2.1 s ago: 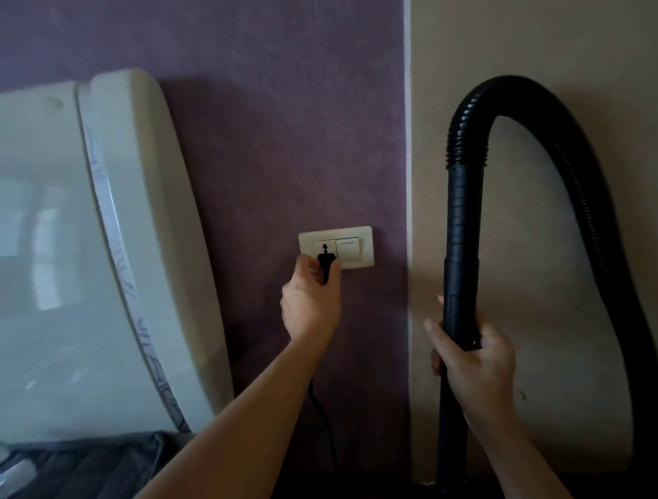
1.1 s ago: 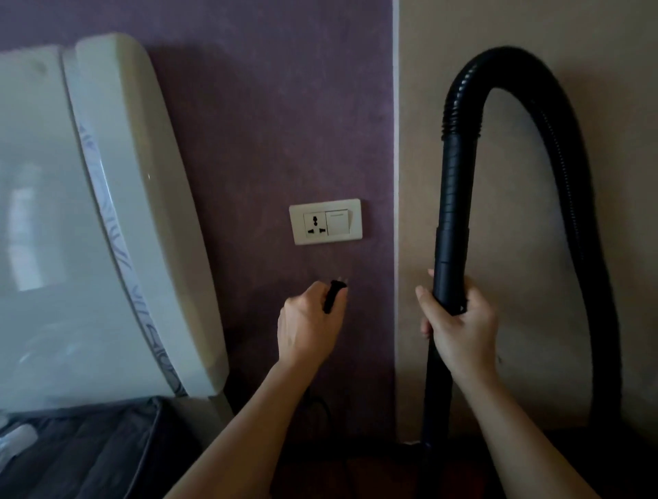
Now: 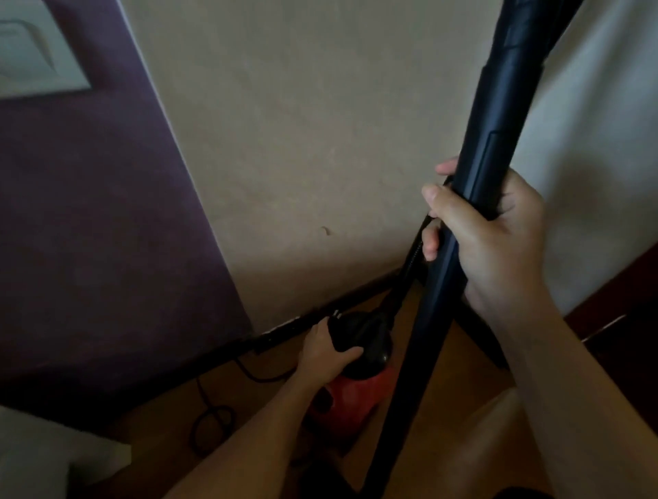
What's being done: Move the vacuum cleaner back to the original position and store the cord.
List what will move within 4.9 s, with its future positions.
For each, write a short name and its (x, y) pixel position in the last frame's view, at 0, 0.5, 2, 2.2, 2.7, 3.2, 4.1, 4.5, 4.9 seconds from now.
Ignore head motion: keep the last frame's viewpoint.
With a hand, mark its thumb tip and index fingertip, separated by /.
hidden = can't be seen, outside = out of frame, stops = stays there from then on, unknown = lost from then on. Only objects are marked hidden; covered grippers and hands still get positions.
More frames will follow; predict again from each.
black vacuum wand with hose and floor nozzle: (473, 201) (502, 217) hidden hidden hidden hidden hidden hidden hidden
black power cord with plug: (214, 417) (227, 409) hidden hidden hidden hidden hidden hidden hidden
left hand: (364, 348)/(331, 317) (370, 341)/(357, 329) unknown
right hand: (428, 189)/(438, 177) (458, 203)/(465, 189) unknown

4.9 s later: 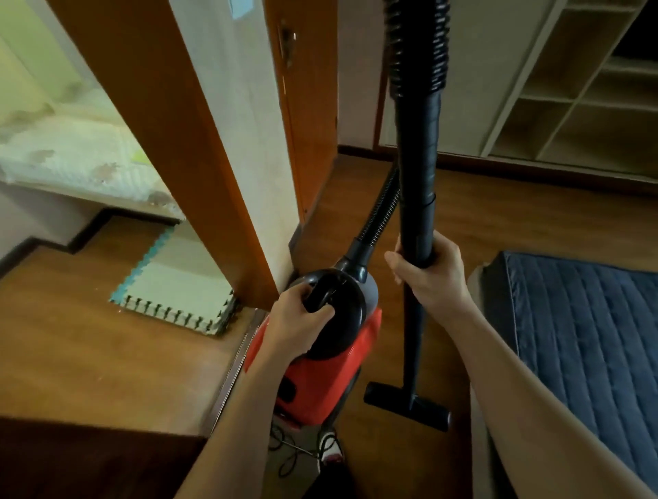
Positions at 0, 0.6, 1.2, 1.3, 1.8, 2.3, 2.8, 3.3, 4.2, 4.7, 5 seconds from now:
red and black vacuum cleaner body: (319, 352) (356, 212) (418, 120) (420, 113) (426, 79) (454, 54) (527, 62) (601, 58) outside outside outside
black vacuum wand with hose and floor nozzle: (416, 242) (461, 138) (489, 62) (491, 53) (490, 40) (537, 16) (622, 30) outside outside outside outside
black power cord with plug: (290, 449) (373, 249) (414, 151) (422, 139) (395, 90) (448, 75) (493, 63) (559, 55) outside outside outside
left hand: (327, 307)/(327, 305) (365, 186)/(366, 180) (420, 99)/(423, 93) (423, 92)/(425, 89) (432, 68)/(431, 65) (466, 45)/(465, 43) (543, 53)/(546, 48) (619, 48)/(620, 43) outside outside outside
right hand: (389, 256)/(403, 258) (433, 149)/(443, 143) (470, 78)/(480, 66) (473, 69)/(484, 57) (475, 51)/(481, 46) (519, 25)/(522, 23) (605, 32)/(607, 37) outside outside outside outside

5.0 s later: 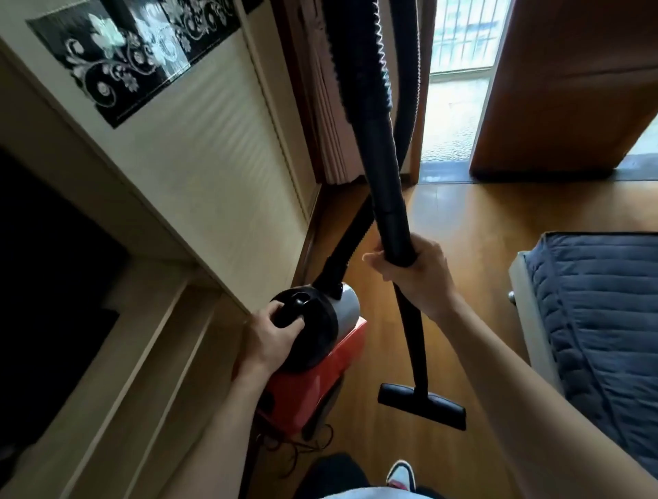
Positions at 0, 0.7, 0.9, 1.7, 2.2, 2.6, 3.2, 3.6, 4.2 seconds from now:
red and black vacuum cleaner body: (306, 362) (351, 208) (355, 176) (390, 109) (391, 90) (383, 85) (378, 98) (374, 125) (373, 183)
black vacuum wand with hose and floor nozzle: (396, 239) (406, 124) (406, 100) (421, 49) (412, 40) (403, 33) (392, 43) (383, 70) (373, 120)
black power cord with plug: (300, 446) (332, 243) (334, 205) (386, 125) hidden hidden hidden hidden (359, 193)
left hand: (306, 321)/(299, 324) (349, 188)/(347, 185) (355, 160)/(353, 157) (381, 101)/(382, 99) (380, 83)/(380, 82) (377, 77)/(375, 84) (372, 92)/(369, 95) (370, 120)/(366, 122) (369, 177)/(366, 176)
right hand: (370, 259)/(381, 259) (388, 137)/(394, 138) (389, 113)/(393, 112) (410, 57)/(414, 58) (403, 50)/(409, 46) (394, 44)/(399, 39) (387, 56)/(389, 49) (375, 78)/(379, 77) (367, 124)/(370, 125)

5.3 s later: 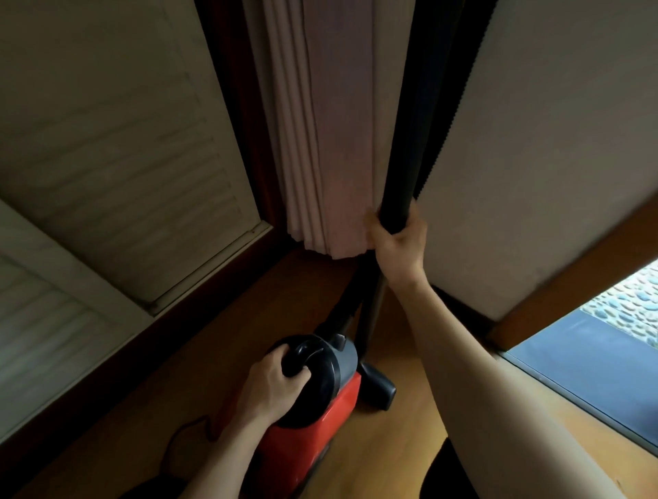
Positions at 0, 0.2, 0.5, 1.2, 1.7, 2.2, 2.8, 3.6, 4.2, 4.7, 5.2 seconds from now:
red and black vacuum cleaner body: (298, 412) (307, 407) (311, 418) (311, 414) (319, 412) (331, 391) (332, 392) (318, 396) stops
black vacuum wand with hose and floor nozzle: (396, 206) (409, 194) (413, 201) (404, 211) (421, 202) (424, 200) (409, 211) (396, 277) stops
black power cord with plug: (175, 453) (177, 457) (176, 449) (174, 451) (175, 451) (203, 410) (196, 440) (228, 492) outside outside outside
left hand: (307, 367)/(307, 356) (315, 359)/(314, 345) (315, 374)/(310, 355) (323, 369)/(308, 355) (337, 359)/(327, 344) (352, 340)/(341, 332) (344, 349)/(329, 342) (312, 379)/(308, 349) (283, 391)/(285, 390) (260, 378)/(261, 385) (247, 389)/(252, 362)
right hand: (368, 216)/(378, 216) (378, 198)/(388, 205) (383, 202)/(391, 210) (376, 218)/(381, 227) (392, 210)/(400, 223) (398, 208)/(401, 221) (387, 214)/(395, 222) (382, 293)/(414, 277) (324, 411)/(335, 375) (300, 458)/(323, 416) (273, 470)/(288, 453)

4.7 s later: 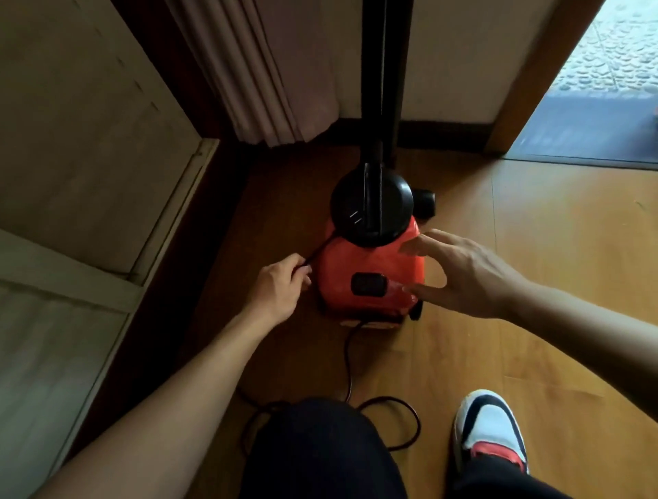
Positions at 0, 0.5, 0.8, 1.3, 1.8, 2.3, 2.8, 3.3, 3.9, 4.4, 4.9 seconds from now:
black power cord with plug: (344, 401) (309, 425) (309, 425) (309, 425) (306, 429) (299, 431) (297, 430) (324, 415) (368, 415) (333, 411) (362, 401)
left hand: (306, 266)/(309, 274) (297, 288)/(284, 267) (338, 293)/(330, 256) (348, 319)/(351, 257) (344, 323)/(353, 256) (343, 324)/(351, 258) (341, 323)/(350, 256) (342, 321)/(353, 257) (344, 314)/(354, 257) (341, 318)/(351, 256) (333, 317)/(354, 258)
right hand: (405, 288)/(399, 248) (371, 333)/(374, 314) (373, 348)/(377, 328) (349, 348)/(359, 344) (352, 330)/(344, 333) (344, 321)/(328, 329) (330, 324)/(320, 333) (389, 334)/(385, 343) (388, 327)/(379, 346) (323, 328)/(312, 338) (381, 331)/(375, 340)

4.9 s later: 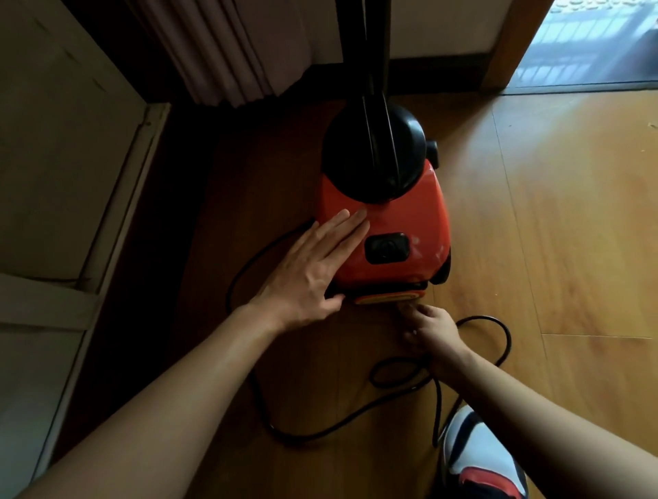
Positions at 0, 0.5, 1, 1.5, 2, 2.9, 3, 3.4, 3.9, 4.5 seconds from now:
black power cord with plug: (391, 389) (409, 395) (389, 390) (352, 388) (382, 386) (418, 386) (417, 387) (383, 388) (376, 390) (401, 385)
left hand: (344, 296)/(363, 219) (343, 294)/(360, 217) (331, 281)/(360, 218) (357, 294)/(360, 219) (352, 304)/(362, 220) (350, 301)/(361, 220) (348, 295)/(360, 220) (361, 274)/(362, 217) (352, 303)/(360, 221) (352, 304)/(360, 221)
right hand: (399, 305)/(393, 316) (436, 287)/(441, 301) (409, 306)/(402, 327) (332, 312)/(320, 329) (383, 307)/(376, 310) (441, 281)/(440, 312) (426, 284)/(414, 314) (345, 308)/(331, 322) (344, 309)/(338, 331) (413, 311)/(406, 319)

